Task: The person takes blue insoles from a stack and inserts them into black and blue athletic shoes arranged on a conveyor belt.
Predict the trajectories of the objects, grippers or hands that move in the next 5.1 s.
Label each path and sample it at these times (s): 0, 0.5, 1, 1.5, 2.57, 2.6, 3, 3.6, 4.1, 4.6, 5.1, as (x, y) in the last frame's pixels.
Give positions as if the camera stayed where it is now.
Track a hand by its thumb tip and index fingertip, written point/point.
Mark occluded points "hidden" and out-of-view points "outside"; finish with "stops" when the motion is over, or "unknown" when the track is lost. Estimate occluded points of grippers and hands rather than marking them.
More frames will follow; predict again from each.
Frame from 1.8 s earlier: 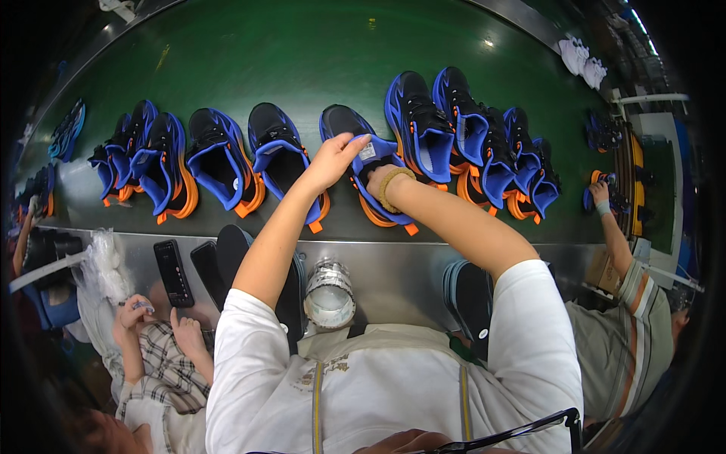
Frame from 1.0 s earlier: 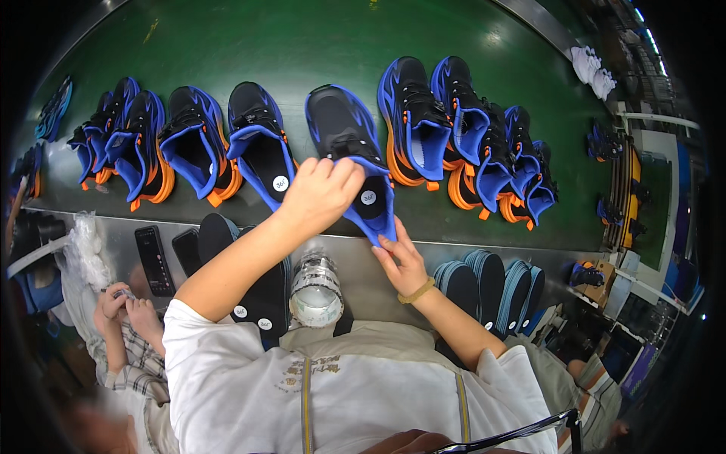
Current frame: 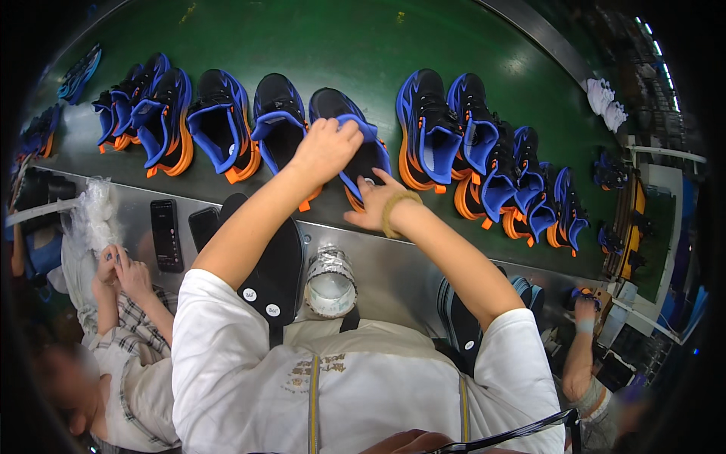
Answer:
black and blue shoe with orange sole: (427, 129) (427, 129) (427, 129) (429, 162) (426, 172) stops
blue insole with black top: (362, 169) (369, 193) (352, 159) stops
blue insole with black top: hidden (468, 300) (475, 301) (510, 304) (440, 189) (438, 188) (435, 184) (429, 181) (431, 185) (432, 188) (433, 192)
left hand: (345, 144)/(350, 136) (348, 195)/(347, 195) (421, 136)/(421, 122) (438, 126)/(416, 129) (447, 153)/(428, 151) (445, 152)/(428, 152) (436, 154)/(422, 153) (435, 152)/(426, 150) (452, 162)/(435, 149) (444, 175)/(436, 155) (435, 155)/(427, 139)
right hand: (349, 218)/(357, 183) (376, 244)/(380, 230) (454, 301)/(472, 285) (500, 327)/(516, 318) (439, 213)/(442, 210) (439, 210)/(441, 208) (431, 199)/(433, 200) (427, 201)/(426, 197) (421, 204)/(409, 187) (412, 193)/(411, 184) (424, 227)/(432, 222)

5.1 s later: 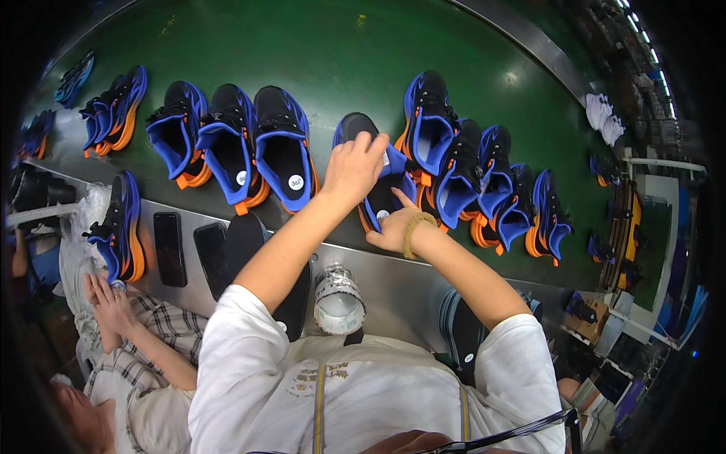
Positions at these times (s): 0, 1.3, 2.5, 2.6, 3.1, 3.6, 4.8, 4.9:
black and blue shoe with orange sole: (372, 174) (361, 180) (357, 180) (369, 184) (352, 175) stops
black and blue shoe with orange sole: (429, 125) (429, 125) (429, 125) (429, 125) (422, 129) (438, 191) (427, 192) (424, 192)
black and blue shoe with orange sole: (457, 174) (462, 199) (479, 199) stops
black and blue shoe with orange sole: (493, 170) (491, 184) (506, 194) stops
blue insole with black top: (386, 199) (372, 200) (367, 200) (383, 205) (374, 201) stops
blue insole with black top: hidden hidden (493, 302) (496, 305) (518, 319) (505, 261) (434, 202) (432, 202)
left hand: (383, 160)/(372, 143) (349, 149)/(338, 141) (349, 148)/(337, 151) (351, 151)/(342, 156) (417, 126)/(427, 99) (450, 162)/(433, 165) (447, 174)/(438, 180) (445, 175)/(436, 181)
right hand: (374, 235)/(387, 230) (461, 245)/(475, 228) (484, 327)/(504, 312) (486, 329)/(504, 315) (516, 330)/(516, 326) (511, 265)/(506, 264) (427, 216)/(431, 213) (427, 220)/(430, 214)

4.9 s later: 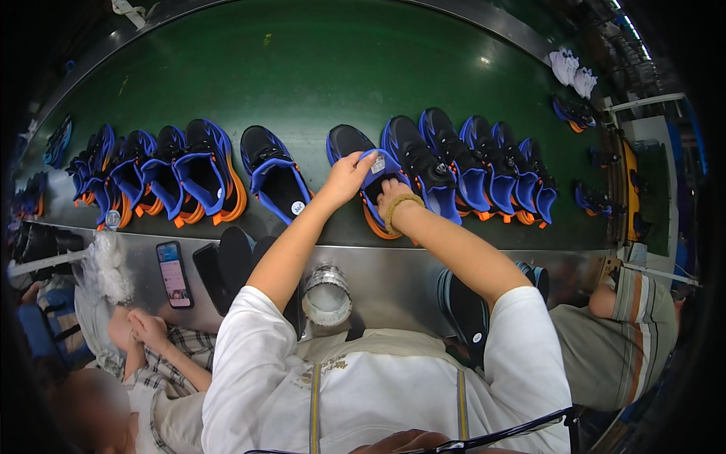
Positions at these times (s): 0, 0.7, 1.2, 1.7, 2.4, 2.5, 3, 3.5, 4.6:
black and blue shoe with orange sole: (366, 178) (368, 177) (363, 186) (350, 172) (369, 181) (368, 181) (354, 177) stops
black and blue shoe with orange sole: (421, 169) (421, 169) (421, 169) (421, 169) (421, 169) (421, 169) (421, 169) (421, 169) (424, 184)
blue insole with black top: (381, 187) (383, 199) (378, 208) (365, 183) (385, 208) (386, 208) (361, 192) stops
blue insole with black top: hidden hidden hidden hidden hidden hidden (489, 291) (489, 295) (441, 202)
left hand: (374, 154)/(372, 164) (374, 174)/(376, 156) (353, 193)/(355, 182) (344, 174)/(349, 151) (376, 190)/(375, 171) (376, 183)/(372, 166) (352, 167)/(351, 163) (408, 192)/(395, 195) (432, 157)/(414, 165)
right hand: (378, 207)/(384, 201) (377, 230)/(388, 224) (390, 258)/(391, 247) (358, 231)/(350, 186) (399, 254)/(401, 247) (396, 255)/(398, 248) (417, 256)/(419, 235) (482, 322)/(495, 300) (436, 225)/(440, 217)

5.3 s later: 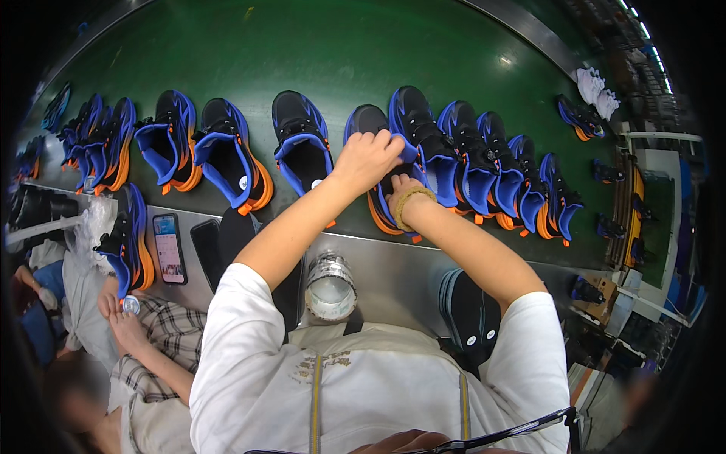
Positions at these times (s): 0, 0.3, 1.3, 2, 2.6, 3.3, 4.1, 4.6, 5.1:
black and blue shoe with orange sole: (424, 144) (424, 144) (424, 144) (424, 144) (424, 144) (418, 149) (438, 188) (440, 187) (429, 179)
black and blue shoe with orange sole: (467, 157) (467, 157) (467, 157) (474, 159) (502, 173) stops
black and blue shoe with orange sole: (499, 165) (499, 165) (499, 165) (509, 169) (529, 173) stops
black and blue shoe with orange sole: (525, 182) (525, 182) (525, 182) (532, 190) (548, 189) stops
blue insole with black top: (392, 182) (394, 179) (393, 189) (371, 188) stops
blue insole with black top: hidden hidden hidden hidden hidden (541, 285) (455, 204) (456, 202) (441, 192)
left hand: (395, 160)/(391, 141) (388, 157)/(383, 143) (366, 153)/(349, 166) (356, 139)/(355, 108) (275, 127)/(278, 122) (437, 131)/(425, 125) (458, 169)/(438, 176) (459, 162)/(446, 170) (449, 160)/(434, 171)
right hand: (388, 201)/(392, 195) (389, 210)/(389, 202) (379, 231)/(382, 222) (460, 208)/(470, 192) (505, 252)/(516, 236) (533, 302)/(536, 296) (457, 225)/(455, 223) (457, 225)/(460, 219) (433, 202)/(435, 202)

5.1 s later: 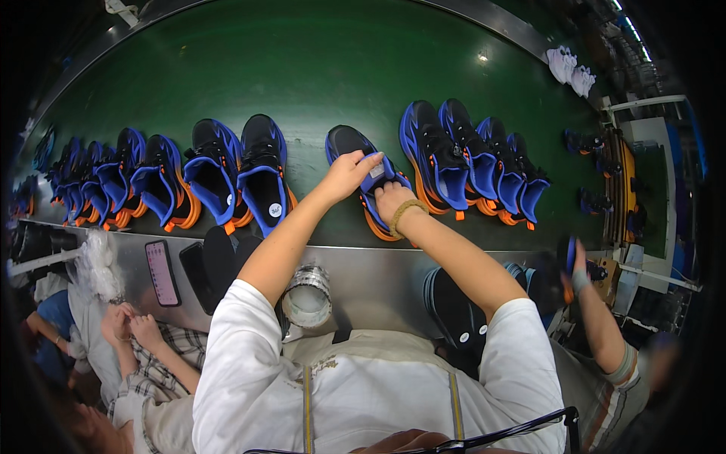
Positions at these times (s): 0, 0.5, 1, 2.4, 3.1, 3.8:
black and blue shoe with orange sole: (365, 179) (370, 185) (364, 183) (363, 195) (325, 170) (325, 170)
blue insole with black top: (382, 191) (384, 194) (383, 204) (381, 217) (330, 187) (330, 187)
blue insole with black top: hidden hidden hidden (463, 293) (463, 293) (508, 279)
left hand: (379, 156)/(368, 171) (380, 158)/(370, 161) (375, 180)/(370, 164) (356, 210)/(360, 200) (303, 126)/(299, 142) (441, 134)/(423, 135)
right hand: (377, 202)/(382, 201) (383, 212)/(381, 204) (393, 237)/(399, 226) (397, 262)/(398, 246) (380, 251)/(383, 223) (508, 306)/(523, 294)

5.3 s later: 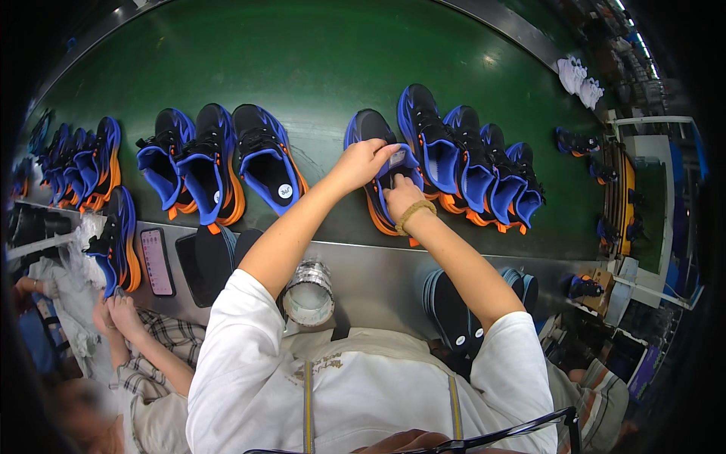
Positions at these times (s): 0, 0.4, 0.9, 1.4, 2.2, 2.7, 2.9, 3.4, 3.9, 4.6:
black and blue shoe with orange sole: (383, 170) (381, 174) (384, 174) (384, 175) (390, 177) (342, 163) stops
black and blue shoe with orange sole: (429, 138) (429, 138) (429, 138) (429, 138) (429, 138) (429, 138) (429, 138) (429, 138) (422, 149) (409, 174)
blue insole with black top: (396, 182) (392, 183) hidden hidden (402, 208) (352, 184) (349, 184) (374, 192) stops
blue insole with black top: hidden hidden hidden hidden (491, 292) (491, 292) (491, 292) (491, 287) (536, 239) (420, 189)
left hand: (394, 150)/(385, 153) (399, 154)/(390, 149) (416, 172)/(398, 149) (414, 180)/(400, 155) (389, 187)/(387, 186) (326, 153)/(322, 146) (328, 150)/(322, 147) (390, 133)/(379, 147) (442, 124)/(424, 125) (429, 151)/(414, 162)
right hand: (384, 199)/(387, 200) (386, 202)/(383, 181) (376, 188)/(371, 170) (380, 186)/(382, 175) (400, 264)/(405, 252) (345, 233)/(350, 218) (427, 258)/(430, 240) (485, 319)/(498, 303) (542, 265)/(537, 264) (421, 202)/(423, 195)

